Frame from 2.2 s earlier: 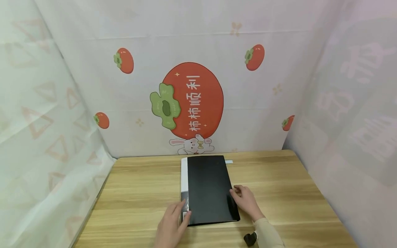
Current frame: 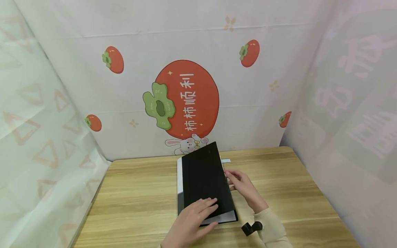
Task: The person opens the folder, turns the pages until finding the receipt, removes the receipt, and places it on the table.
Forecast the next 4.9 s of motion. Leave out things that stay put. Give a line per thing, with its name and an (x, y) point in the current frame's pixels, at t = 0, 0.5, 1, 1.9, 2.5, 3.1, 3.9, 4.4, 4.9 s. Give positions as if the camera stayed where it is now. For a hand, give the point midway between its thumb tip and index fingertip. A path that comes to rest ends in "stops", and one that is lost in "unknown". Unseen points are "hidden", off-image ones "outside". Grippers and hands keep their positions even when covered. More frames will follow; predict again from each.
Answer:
black folder: (205, 183) (201, 177) (195, 174) (179, 181) (170, 178) (160, 178) (150, 188) stops
printed white page: (227, 216) (227, 216) (227, 216) (227, 216) (227, 216) (227, 216) (227, 216) (227, 216) (198, 179)
left hand: (218, 217) (222, 212) (213, 209) (181, 203) (157, 203) (129, 207) (117, 220) (130, 224) (131, 225)
right hand: (226, 173) (218, 168) (213, 169) (227, 183) (227, 188) (227, 189) (227, 186) (227, 185) (225, 183)

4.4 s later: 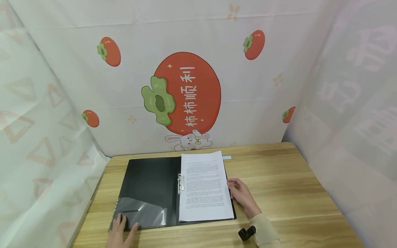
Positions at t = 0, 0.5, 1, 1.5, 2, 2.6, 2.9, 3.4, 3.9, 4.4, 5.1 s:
printed white page: (204, 187) (205, 186) (202, 186) (198, 184) (196, 179) (194, 178) (196, 180) (193, 181) (184, 182) (174, 185) (168, 188)
left hand: (130, 222) (131, 223) (171, 209) (209, 207) (213, 210) (211, 210) (209, 211) (197, 208) (181, 206) (168, 208) (159, 211)
right hand: (228, 183) (226, 180) (219, 178) (206, 178) (197, 181) (195, 182) (200, 177) (222, 175) stops

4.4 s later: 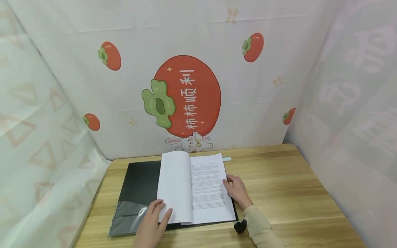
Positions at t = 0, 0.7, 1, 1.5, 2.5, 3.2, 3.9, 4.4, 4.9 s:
printed white page: (208, 188) (208, 188) (208, 188) (207, 188) (207, 187) (206, 187) (204, 187) (202, 186) (201, 184)
left hand: (169, 210) (160, 214) (158, 215) (157, 216) (155, 213) (157, 215) (184, 210) (209, 210) (209, 208)
right hand: (225, 179) (226, 178) (225, 178) (226, 178) (226, 182) (224, 182) (216, 180) (208, 181) (204, 183)

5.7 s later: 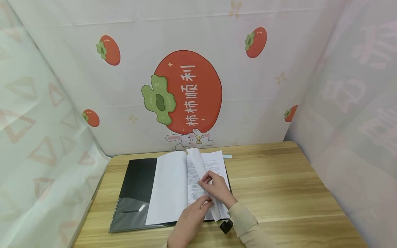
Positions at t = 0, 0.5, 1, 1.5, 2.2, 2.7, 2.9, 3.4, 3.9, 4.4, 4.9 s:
printed white page: (199, 180) (199, 180) (201, 183) (196, 182) (185, 183) (177, 184) (173, 185) stops
printed white page: (215, 167) (215, 167) (215, 167) (215, 167) (215, 167) (215, 167) (215, 167) (215, 167) (215, 167) (215, 167) (208, 185)
left hand: (209, 209) (209, 210) (205, 210) (197, 209) (180, 203) (170, 203) (166, 205) (160, 209) (158, 211) stops
right hand: (201, 183) (200, 184) (218, 177) (228, 180) stops

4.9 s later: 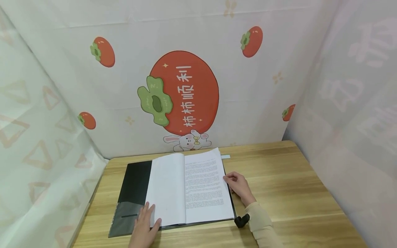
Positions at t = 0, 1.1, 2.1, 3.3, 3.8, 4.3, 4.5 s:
printed white page: (206, 186) (204, 185) (202, 185) (196, 182) (194, 186) stops
left hand: (157, 215) (164, 206) (202, 211) (209, 206) (209, 209) (207, 210) (205, 210)
right hand: (225, 179) (221, 176) (211, 177) (197, 183) (193, 185) (193, 185) (196, 183)

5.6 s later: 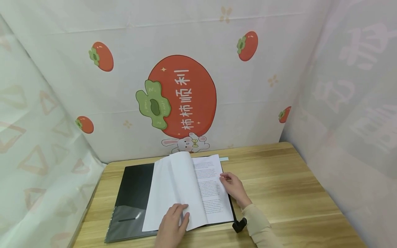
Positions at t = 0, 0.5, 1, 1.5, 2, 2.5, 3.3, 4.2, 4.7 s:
printed white page: (187, 189) (184, 189) (180, 189) (172, 191) (167, 192) stops
left hand: (188, 212) (183, 212) (176, 212) (166, 216) (156, 218) (152, 220) (154, 219) (154, 216) (156, 215)

